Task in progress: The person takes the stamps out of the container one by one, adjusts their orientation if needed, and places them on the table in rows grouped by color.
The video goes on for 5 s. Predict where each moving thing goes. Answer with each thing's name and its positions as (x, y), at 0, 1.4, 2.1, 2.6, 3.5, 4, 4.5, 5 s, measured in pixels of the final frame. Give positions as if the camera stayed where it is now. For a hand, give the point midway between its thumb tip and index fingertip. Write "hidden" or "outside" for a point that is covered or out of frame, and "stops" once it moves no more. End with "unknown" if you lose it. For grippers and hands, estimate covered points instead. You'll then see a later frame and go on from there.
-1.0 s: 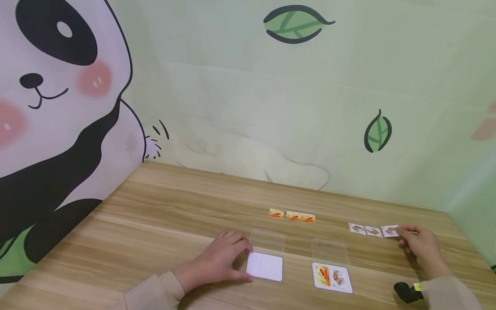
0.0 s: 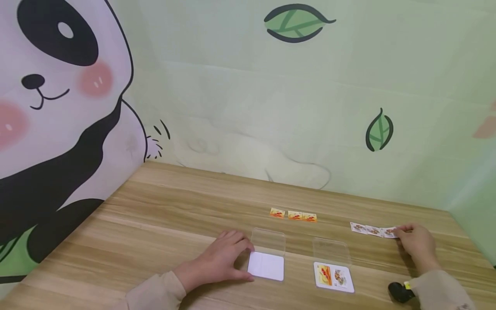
left hand: (251, 256) (251, 256) (252, 253) (259, 247) (290, 250) (304, 257) (312, 261) (313, 263)
right hand: (384, 224) (385, 222) (377, 217) (373, 213) (358, 221) (345, 230) (337, 236) (328, 247)

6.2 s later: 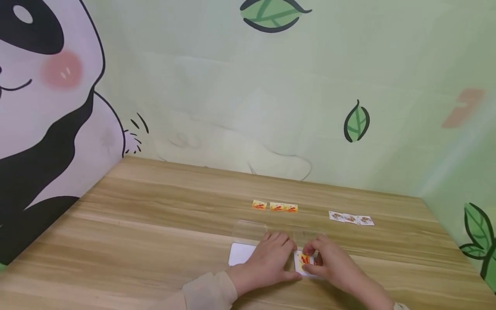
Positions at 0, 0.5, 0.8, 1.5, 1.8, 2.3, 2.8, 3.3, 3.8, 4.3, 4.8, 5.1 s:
yellow and red stamp: (305, 261) (305, 261) (306, 262) (305, 263) (306, 264) (307, 265) (308, 265) (310, 259) (312, 254) (314, 246) (318, 235) (319, 224)
right hand: (296, 253) (296, 252) (296, 251) (296, 250) (296, 249) (297, 249) (300, 248) (305, 243) (308, 239) (310, 234) (316, 226) (316, 216)

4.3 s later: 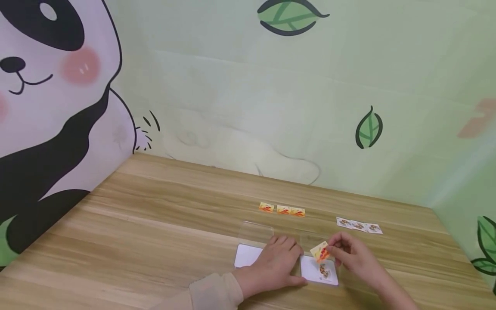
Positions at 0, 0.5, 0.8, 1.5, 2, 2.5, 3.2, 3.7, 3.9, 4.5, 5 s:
yellow and red stamp: (321, 251) (326, 240) (327, 229) (323, 216) (318, 213) (313, 211) stops
right hand: (317, 239) (324, 231) (324, 221) (321, 209) (316, 207) (310, 205) stops

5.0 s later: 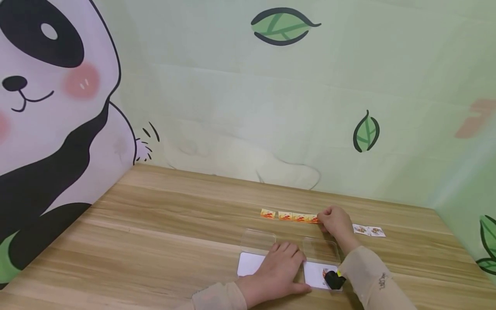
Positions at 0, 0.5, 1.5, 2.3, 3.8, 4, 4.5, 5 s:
right hand: (313, 213) (313, 212) (315, 199) (318, 206) (320, 245) (319, 248) (316, 257) (316, 262)

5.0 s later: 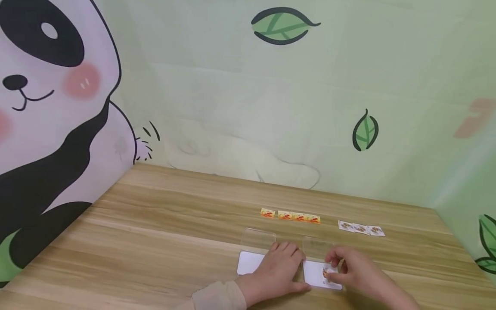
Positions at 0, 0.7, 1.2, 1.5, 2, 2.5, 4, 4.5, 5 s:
white stamp with brown figure: (328, 275) (328, 274) (329, 275) (329, 275) (329, 276) (329, 276) (340, 254) (347, 243) (355, 233)
right hand: (315, 261) (316, 267) (316, 266) (316, 266) (317, 262) (319, 259) (335, 241) (341, 232) (349, 225)

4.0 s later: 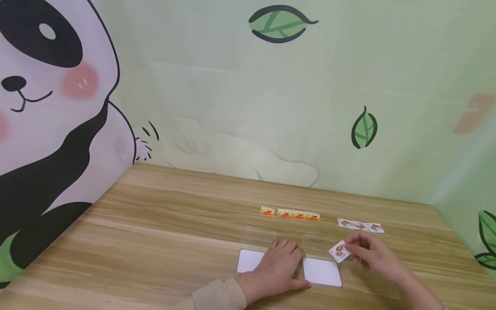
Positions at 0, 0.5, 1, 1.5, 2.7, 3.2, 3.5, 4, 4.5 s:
white stamp with brown figure: (339, 251) (347, 240) (355, 231) (370, 224) (386, 225) (390, 226) stops
right hand: (335, 238) (341, 229) (349, 222) (361, 217) (377, 217) (381, 218) (383, 220) stops

